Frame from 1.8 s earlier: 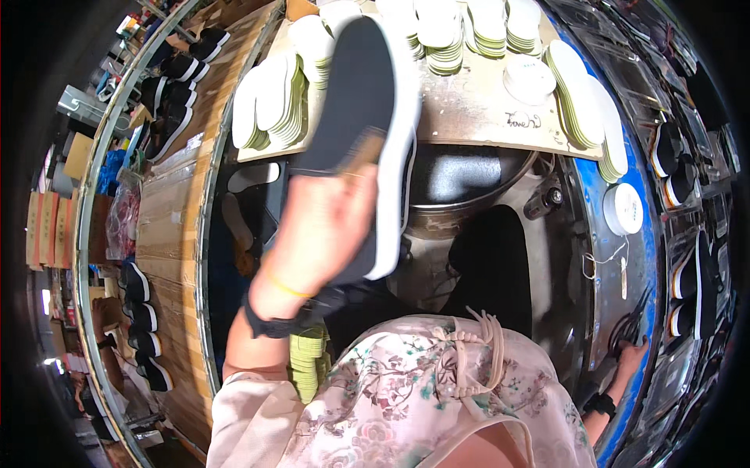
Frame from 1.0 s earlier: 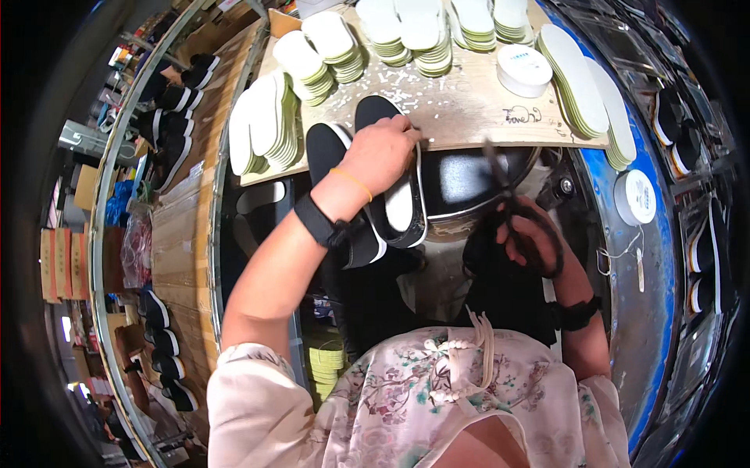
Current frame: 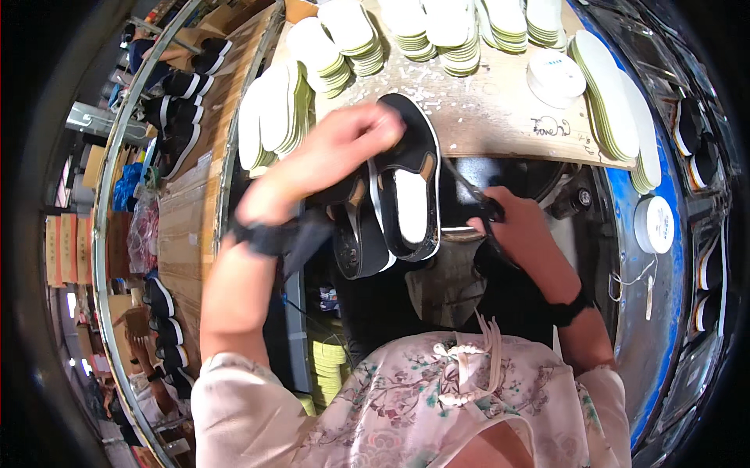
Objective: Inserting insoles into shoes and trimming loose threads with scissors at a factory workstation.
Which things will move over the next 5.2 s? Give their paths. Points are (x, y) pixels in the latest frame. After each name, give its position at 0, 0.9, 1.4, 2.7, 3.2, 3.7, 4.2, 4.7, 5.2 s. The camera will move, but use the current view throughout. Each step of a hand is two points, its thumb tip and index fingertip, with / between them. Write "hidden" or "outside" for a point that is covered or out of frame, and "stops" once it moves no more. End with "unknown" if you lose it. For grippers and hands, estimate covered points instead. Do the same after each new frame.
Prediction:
pair of black slip-on shoes with tan side patches: (389, 191) (327, 242) (336, 279) (382, 191) (428, 176) (435, 177) (435, 177) (435, 177) (420, 181)
black-handled scissors: (485, 208) (484, 237) (424, 222) hidden hidden hidden hidden hidden hidden
white and green insole: hidden hidden hidden hidden outside outside (413, 51) (254, 276) (354, 240)
white and green insole: hidden hidden hidden hidden outside outside outside (572, 228) (369, 296)
left hand: (386, 156)/(380, 160) (327, 273)/(329, 250) (323, 286)/(330, 248) (377, 232)/(394, 219) (398, 149)/(394, 148) (522, 38)/(508, 17) outside (198, 272)/(220, 264) (374, 268)/(381, 247)
right hand: (477, 224)/(489, 201) (468, 261)/(472, 222) (412, 252)/(426, 199) (655, 301)/(666, 293) (471, 131)/(466, 109) (545, 38)/(542, 23) outside (701, 228)/(696, 206) (459, 310)/(430, 298)

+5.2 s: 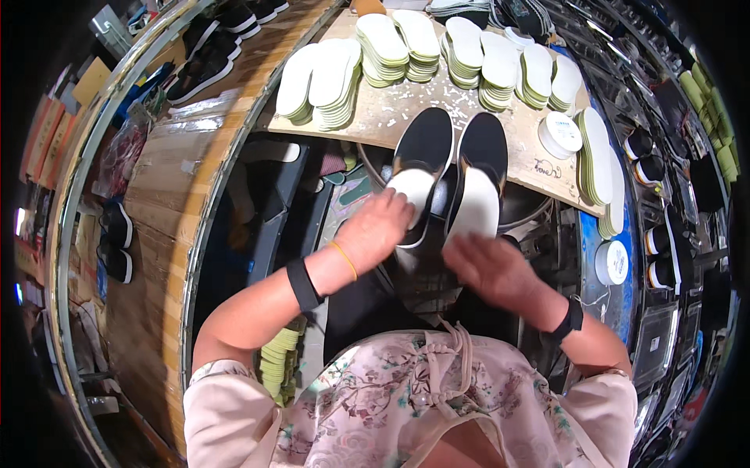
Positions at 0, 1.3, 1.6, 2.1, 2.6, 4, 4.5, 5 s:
pair of black slip-on shoes with tan side patches: (449, 175) (364, 156) (214, 117) (178, 109) stops
black-handled scissors: hidden hidden hidden hidden hidden (592, 371) (560, 286) (494, 256)
white and green insole: (476, 208) (342, 165) hidden hidden hidden hidden hidden hidden
pair of black shoes with orange soles: (645, 157) (645, 157) (645, 157) (645, 157) (642, 138) (434, 165) (403, 209) (380, 239)
left hand: (399, 233)/(409, 216) (335, 172)/(333, 172) (189, 115)/(187, 115) (425, 209)/(426, 203) (428, 213)/(422, 208) (446, 178)/(422, 165) (372, 214)/(379, 201) (352, 250)/(360, 238)
right hand: (474, 279)/(457, 260) (559, 202)/(558, 200) (552, 208)/(553, 206) (643, 172)/(648, 163) (643, 136)/(647, 134) (596, 374)/(598, 378) (548, 292)/(553, 265) (483, 280)/(494, 243)

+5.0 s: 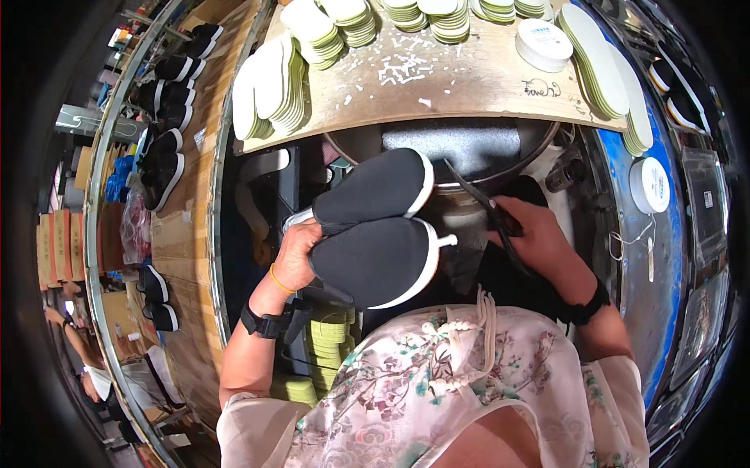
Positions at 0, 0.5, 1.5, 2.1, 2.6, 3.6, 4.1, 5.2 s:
black-handled scissors: (497, 216) (502, 244) (477, 243) (458, 229) (441, 239) (540, 207) (531, 224) hidden
pair of black shoes with orange soles: (369, 228) (375, 213) (327, 201) (317, 197) (330, 181) (351, 176) (389, 171) (396, 128)
left hand: (339, 252)/(342, 237) (339, 236)/(336, 230) (317, 207)/(331, 172) (311, 200)/(346, 173) (331, 168)/(359, 147) (335, 200)/(357, 172) (374, 206)/(382, 185) (345, 160)/(346, 147)
right hand: (490, 247)/(494, 201) (497, 270)/(501, 228) (476, 270)/(481, 228) (465, 258)/(464, 218) (455, 269)/(448, 221) (531, 243)/(546, 214) (519, 251)/(535, 217) (397, 162)/(397, 129)

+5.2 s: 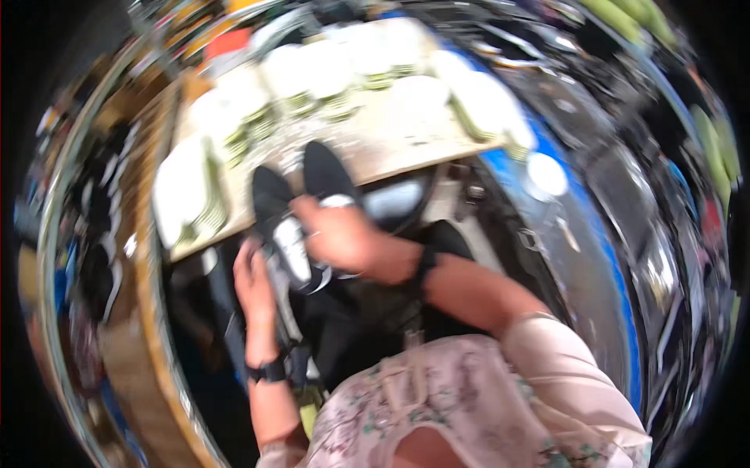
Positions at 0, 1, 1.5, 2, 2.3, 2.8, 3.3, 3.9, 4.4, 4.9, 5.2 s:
black-handled scissors: hidden hidden (570, 58) (562, 41) (555, 28) (304, 255) (426, 224) (407, 239) (421, 258) (375, 274) (379, 283)
pair of black shoes with orange soles: (307, 211) (619, 401) hidden hidden hidden hidden hidden hidden hidden hidden hidden
pair of black shoes with grey soles: hidden hidden (583, 50) (505, 25) (521, 33) (316, 204) (304, 228) (324, 293) (306, 279) (246, 282) (250, 285)
left hand: (269, 250)/(266, 238) (355, 234)/(352, 238) (357, 270)/(353, 267) (353, 274)/(349, 270) (357, 255)/(351, 251) (295, 245)/(275, 234) (313, 233)/(301, 247) (287, 308)/(286, 301) (280, 304)/(279, 292) (288, 300)/(299, 287) (292, 297)/(307, 283)
right hand: (314, 241)/(308, 212) (624, 402)/(638, 395) (566, 61)/(571, 57) (529, 32)/(533, 32) (555, 38)/(552, 30) (336, 261)/(318, 234) (418, 239)/(407, 221) (411, 265)/(402, 225) (431, 285)/(420, 249) (388, 300)/(375, 263) (389, 309)/(374, 273)

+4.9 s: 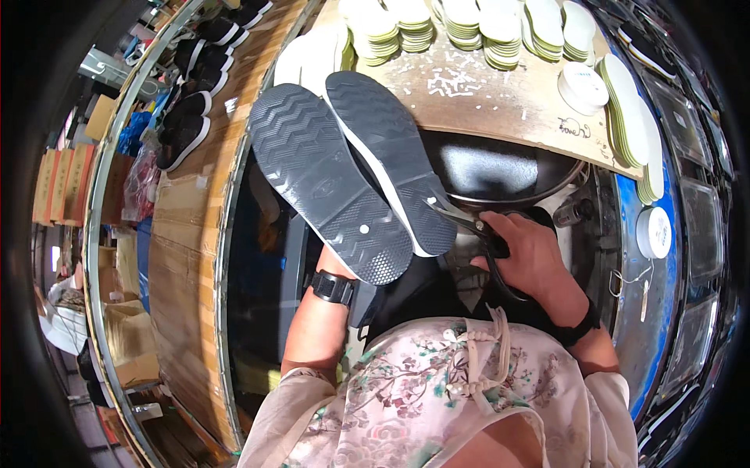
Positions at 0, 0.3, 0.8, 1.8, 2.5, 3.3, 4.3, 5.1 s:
black-handled scissors: (482, 229) (482, 240) (472, 228) (633, 265) (676, 419) (519, 207) (549, 210) (532, 211)
pair of black shoes with grey soles: (352, 173) (365, 175) (358, 172) hidden hidden (163, 361) stops
pair of black shoes with grey soles: hidden hidden hidden hidden (690, 385) (649, 134) (413, 163) (445, 215)
left hand: (383, 212)/(399, 204) (388, 211)/(411, 204) (318, 196)/(341, 184) (389, 185)/(391, 176) (477, 177)/(460, 185) (474, 149)/(481, 138) (374, 190)/(375, 180) (379, 231)/(392, 213)
right hand: (480, 261)/(487, 218) (477, 270)/(482, 227) (461, 255)/(454, 218) (630, 286)/(642, 262) (667, 422)/(687, 413) (561, 229)/(570, 168) (538, 228)/(541, 186) (525, 240)/(532, 198)

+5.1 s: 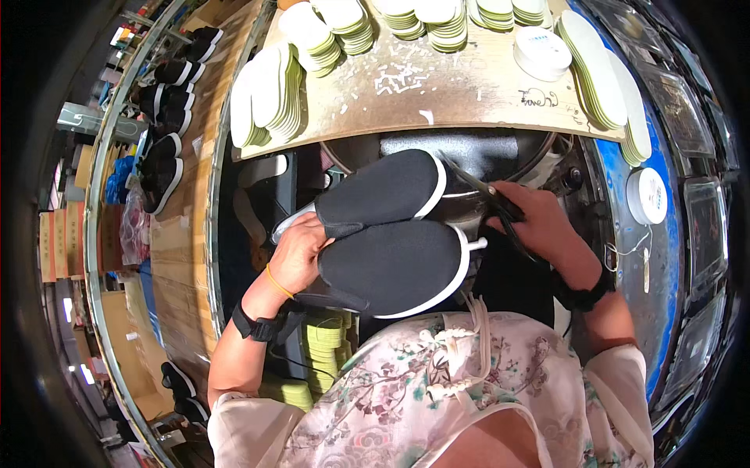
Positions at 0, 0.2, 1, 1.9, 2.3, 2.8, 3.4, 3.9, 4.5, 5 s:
black-handled scissors: (497, 201) (513, 232) (481, 243) (428, 231) (465, 194) (525, 206) (661, 436) (630, 395) (375, 175) (500, 154)
pair of black shoes with grey soles: (381, 234) (369, 220) (321, 199) (304, 198) (209, 271) hidden hidden (162, 341) stops
black slip-on shoe with tan side patches: hidden hidden hidden hidden hidden hidden (673, 396) (693, 377) (336, 157) (392, 149)
black slip-on shoe with tan side patches: hidden hidden hidden hidden hidden hidden (673, 419) hidden (392, 126) (483, 139)
left hand: (340, 250)/(350, 230) (334, 239)/(340, 226) (325, 206)/(341, 191) (349, 185)/(374, 179) (209, 285)/(207, 298) (200, 237)/(204, 238) (437, 174)/(421, 183) (474, 155)/(468, 158) (330, 173)/(368, 164) (422, 159)/(424, 152)
right hand: (494, 233)/(494, 187) (506, 271)/(507, 216) (483, 272)/(485, 227) (433, 263)/(425, 216) (467, 214)/(458, 195) (526, 234)/(537, 202) (662, 434)/(669, 435) unknown

